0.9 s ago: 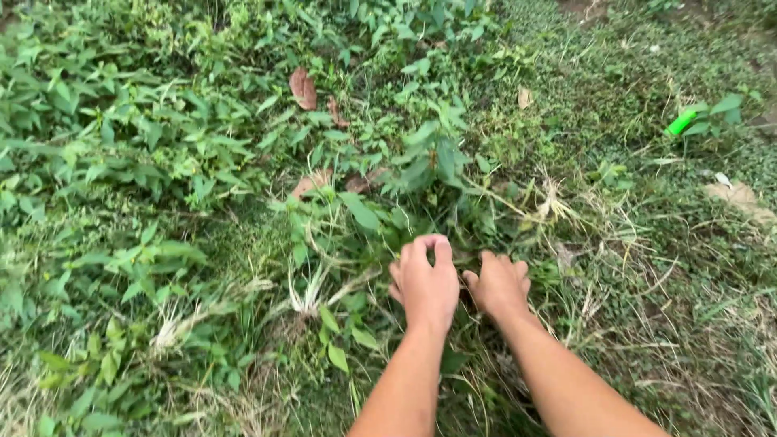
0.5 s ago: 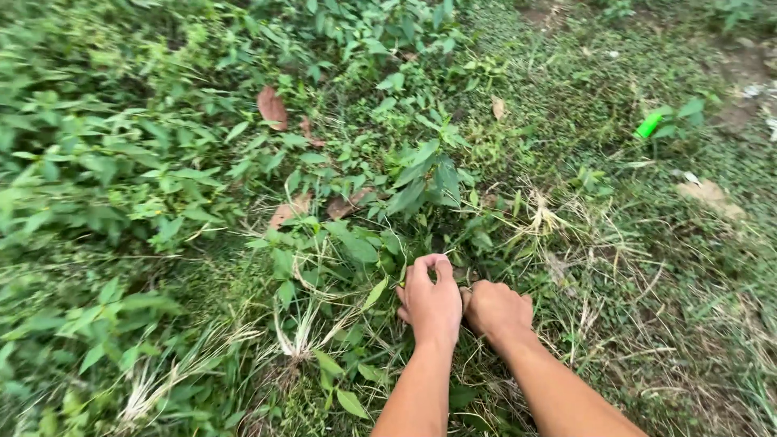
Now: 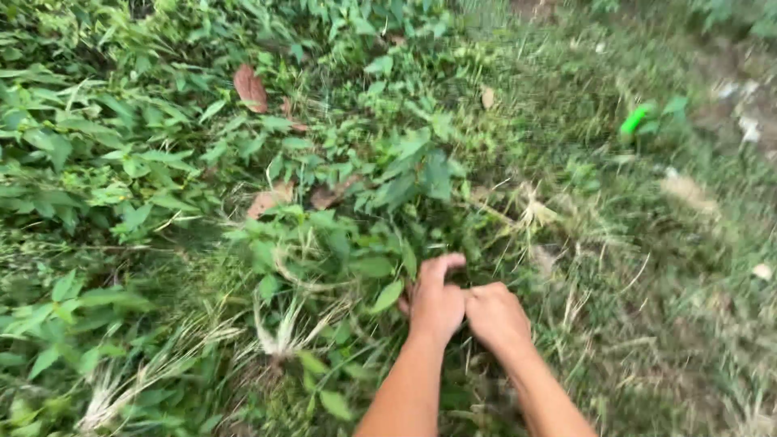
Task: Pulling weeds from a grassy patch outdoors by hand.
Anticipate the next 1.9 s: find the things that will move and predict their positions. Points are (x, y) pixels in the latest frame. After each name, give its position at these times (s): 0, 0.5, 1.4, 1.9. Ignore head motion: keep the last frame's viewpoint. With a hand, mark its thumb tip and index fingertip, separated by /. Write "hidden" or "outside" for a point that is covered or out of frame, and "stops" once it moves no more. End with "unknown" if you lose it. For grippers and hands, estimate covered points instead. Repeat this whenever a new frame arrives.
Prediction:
clump of grassy weeds: (465, 286) (474, 271) (488, 251) hidden
left hand: (456, 284)/(461, 262) (466, 281)/(463, 267) (500, 261)/(503, 294) (514, 180)/(456, 139)
right hand: (468, 298)/(468, 304) (489, 247)/(480, 272) (495, 212)/(490, 233) (551, 240)/(615, 199)

